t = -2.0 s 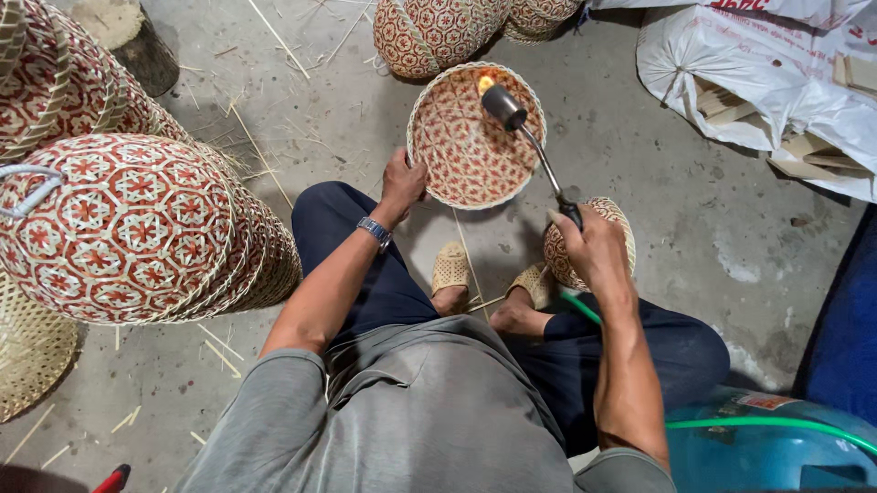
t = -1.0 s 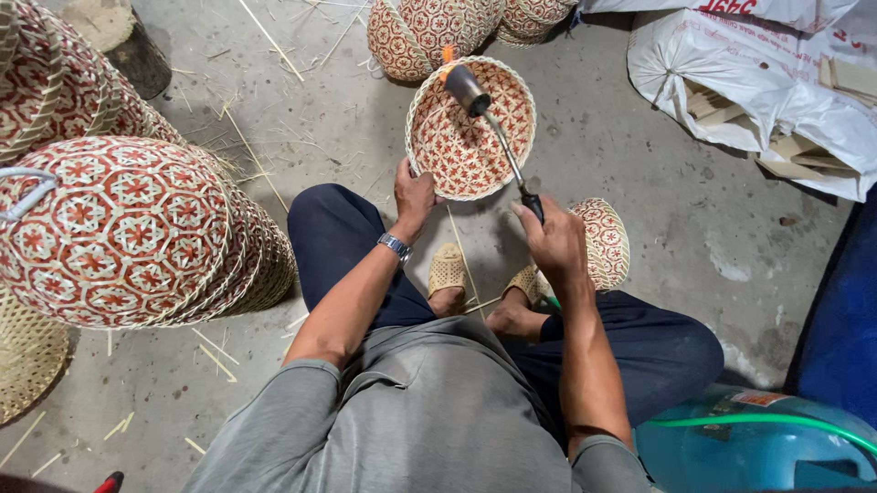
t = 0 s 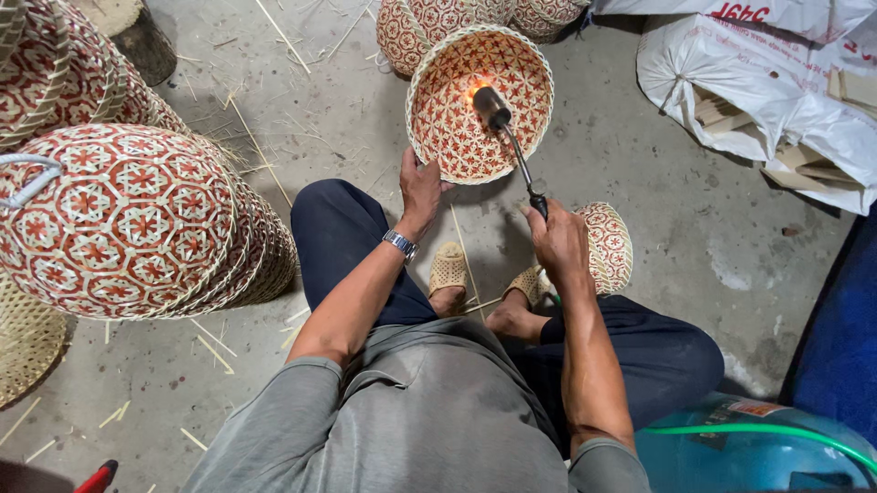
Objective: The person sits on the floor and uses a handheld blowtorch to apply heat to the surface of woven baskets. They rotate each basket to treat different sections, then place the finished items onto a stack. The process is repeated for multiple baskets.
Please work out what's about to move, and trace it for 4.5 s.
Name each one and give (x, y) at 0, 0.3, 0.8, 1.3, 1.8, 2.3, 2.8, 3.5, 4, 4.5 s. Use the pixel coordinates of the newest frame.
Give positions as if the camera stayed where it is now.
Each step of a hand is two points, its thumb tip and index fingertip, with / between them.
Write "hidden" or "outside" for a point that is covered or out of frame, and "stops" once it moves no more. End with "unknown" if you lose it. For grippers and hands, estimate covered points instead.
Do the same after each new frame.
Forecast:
handheld gas blowtorch: (518, 153) (482, 166) (514, 170) (508, 195) (549, 175) (567, 166) (574, 158) (556, 167) (527, 152) (551, 169)
red patterned woven basket with loop: (480, 105) (478, 103) (466, 93) (442, 79) (446, 80) (446, 83) (455, 99) (470, 122) (491, 123) (484, 153)
left hand: (435, 155)/(429, 139) (433, 153)/(426, 135) (423, 153)/(412, 130) (414, 145)/(392, 122) (406, 142)/(394, 119) (391, 122)/(383, 104) (391, 118)/(393, 106) (411, 130)/(415, 121) (425, 140)/(424, 94) (447, 180)/(442, 153)
right hand: (525, 208)/(536, 219) (512, 221)/(522, 224) (525, 226)/(538, 237) (533, 248)/(546, 257) (555, 236)/(564, 246) (575, 228)/(593, 236) (581, 219)/(600, 229) (569, 215)/(589, 226) (543, 206)/(561, 214) (559, 206)/(581, 214)

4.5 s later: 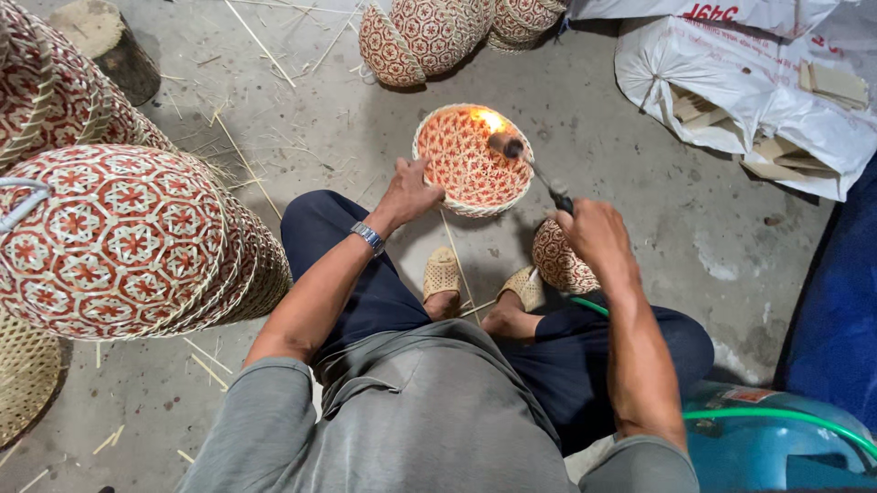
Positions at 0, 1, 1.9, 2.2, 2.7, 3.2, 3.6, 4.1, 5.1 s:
handheld gas blowtorch: (539, 174) (571, 170) (561, 167) (520, 187) (530, 152) (573, 150) (551, 171) (514, 192) (568, 143)
red patterned woven basket with loop: (473, 160) (421, 121) (413, 105) (415, 100) (435, 117) (429, 117) (413, 94) (416, 93) (417, 124)
left hand: (437, 188)/(432, 161) (364, 104)/(372, 113) (350, 97)/(363, 106) (363, 96)/(380, 95) (395, 103)/(409, 98) (364, 104)/(378, 103) (349, 107)/(366, 90) (369, 99)/(383, 99) (362, 105)/(376, 103)
right hand: (548, 210)/(570, 218) (602, 228)/(611, 256) (590, 219)/(601, 248) (570, 234)/(584, 257) (576, 212)/(593, 232) (606, 210)/(613, 238) (584, 226)/(592, 250) (565, 234)/(571, 252) (597, 199)/(610, 225)

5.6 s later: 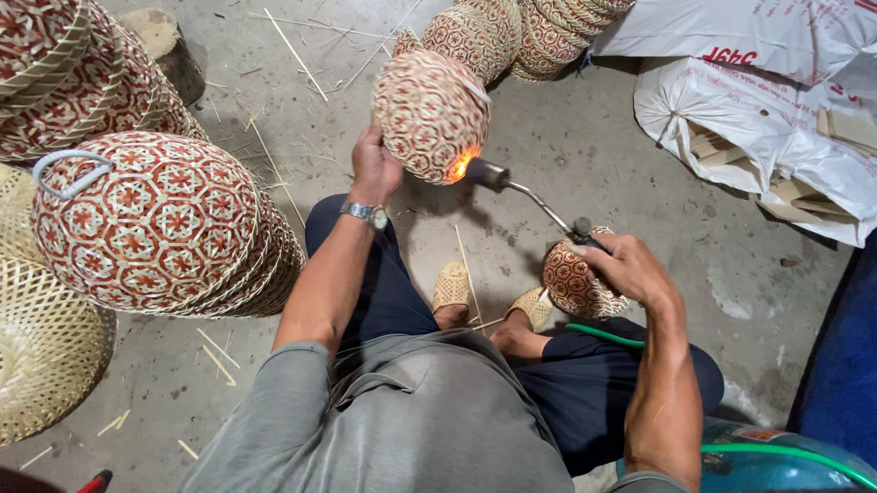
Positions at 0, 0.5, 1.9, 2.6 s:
handheld gas blowtorch: (540, 204) (614, 138) (557, 155) (568, 154)
red patterned woven basket with loop: (430, 116) (438, 109) (104, 209) (103, 216)
left hand: (379, 121)/(391, 108) (391, 119)/(394, 109) (72, 186)/outside (52, 147)/outside
right hand: (577, 243)/(592, 266) (617, 192)/(620, 220) (575, 212)/(578, 232) (582, 211)/(583, 231)

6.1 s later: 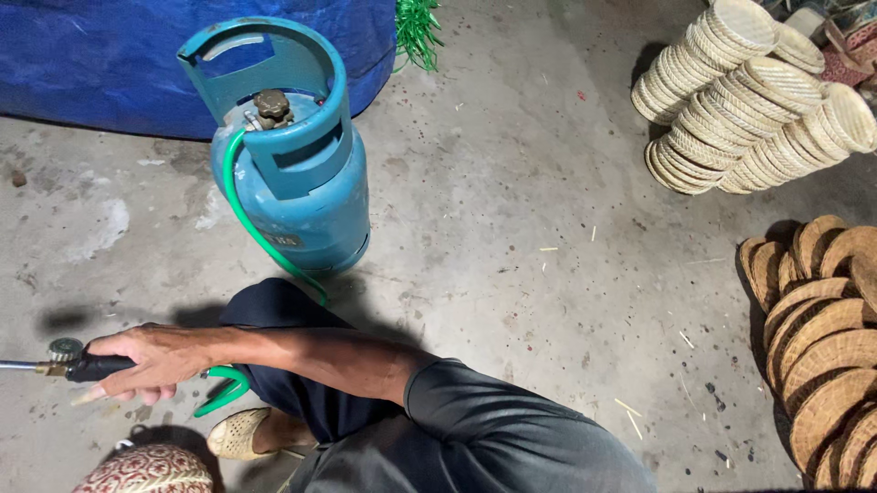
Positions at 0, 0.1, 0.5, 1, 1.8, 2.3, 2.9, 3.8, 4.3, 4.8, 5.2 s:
handheld gas blowtorch: (48, 367) (44, 376) outside outside (69, 388) outside outside outside outside outside outside
red patterned woven basket with loop: (145, 472) (145, 472) (105, 450) outside outside outside outside outside outside outside outside
right hand: (99, 396)/(92, 387) (95, 404)/(90, 389) (114, 377)/(117, 359) (96, 483)/(111, 453) (143, 408)/(166, 389) (139, 443)/(155, 432) (104, 444)/(150, 422) (82, 428)/(145, 403) (61, 431)/(128, 397) (66, 441)/(134, 399) (30, 472)/(99, 423)

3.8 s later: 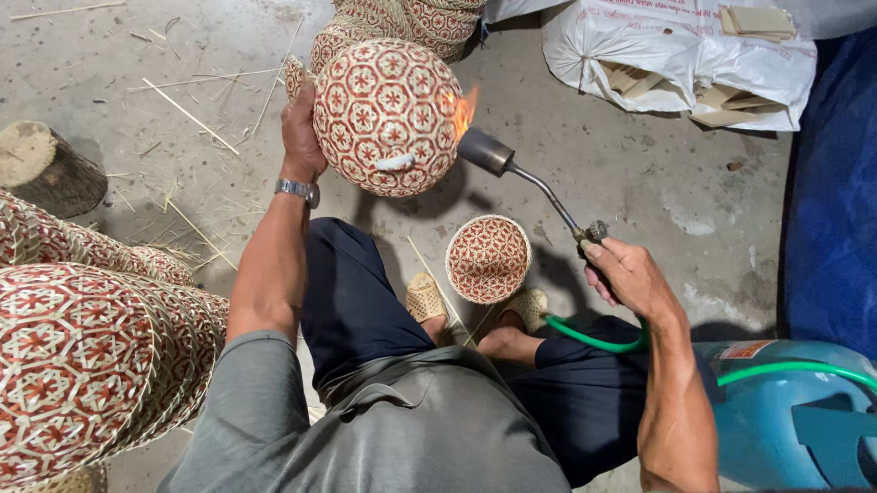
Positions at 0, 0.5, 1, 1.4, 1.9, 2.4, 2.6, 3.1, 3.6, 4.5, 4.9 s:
handheld gas blowtorch: (545, 192) (549, 191) (540, 199) (526, 181) (505, 201) (524, 186) (527, 216) (571, 196) (573, 197) (575, 188) (539, 221)
red patterned woven basket with loop: (388, 118) (392, 146) (405, 144) (423, 145) (416, 146) (418, 139) (415, 125) (418, 109) (419, 123) (428, 137) (433, 128)
left hand: (302, 81)/(335, 82) (346, 88)/(338, 122) (360, 106)/(353, 134) (397, 144)/(411, 140) (388, 155)/(393, 146) (368, 155)/(379, 142) (360, 147)/(370, 134) (340, 109)/(358, 90) (350, 94)/(367, 82) (375, 115)/(389, 111) (380, 121)/(392, 111)
right hand: (588, 244)/(594, 275) (591, 234)/(603, 266) (578, 235)/(596, 267) (565, 222)/(583, 249) (545, 238)/(560, 261) (558, 236)/(571, 264) (564, 250)/(579, 276) (611, 243)/(608, 266) (613, 237)/(614, 263) (613, 234)/(625, 270) (586, 254)/(595, 282)

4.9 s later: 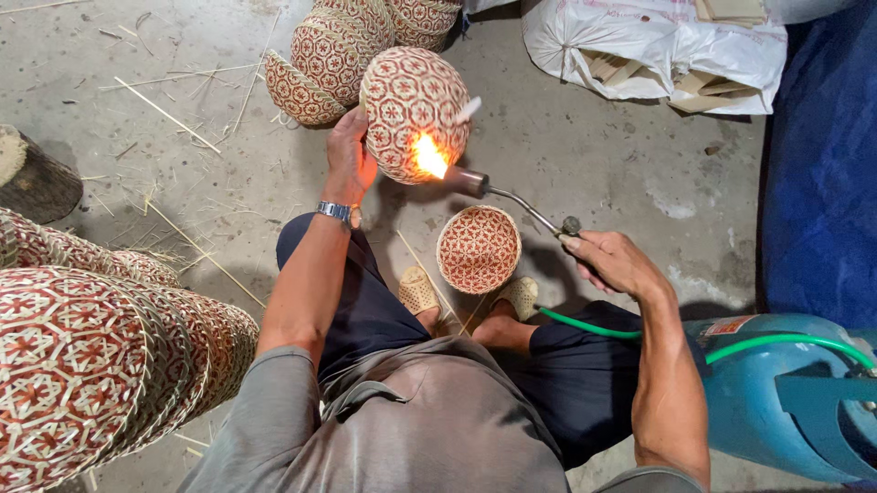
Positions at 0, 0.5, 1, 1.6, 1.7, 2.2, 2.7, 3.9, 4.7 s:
handheld gas blowtorch: (525, 207) (539, 146) (552, 187) (564, 169) (564, 173) (564, 148) (552, 111) (588, 156) (595, 159)
red patterned woven basket with loop: (414, 115) (445, 146) (417, 122) (427, 122) (430, 121) (409, 102) (467, 127) (486, 220) (454, 173)
left hand: (360, 111)/(372, 101) (413, 135)/(424, 130) (364, 115)/(374, 99) (397, 125)/(403, 114) (408, 139)/(413, 126) (412, 178)/(421, 172) (451, 210)/(457, 200) (463, 196)/(463, 189) (445, 187)/(451, 187)
right hand: (573, 238)/(582, 265) (579, 185)/(596, 216) (582, 222)/(600, 252) (605, 209)/(613, 240) (602, 207)/(611, 239) (600, 190)/(615, 226) (581, 154)/(592, 185) (582, 223)/(602, 213) (577, 226)/(589, 224)

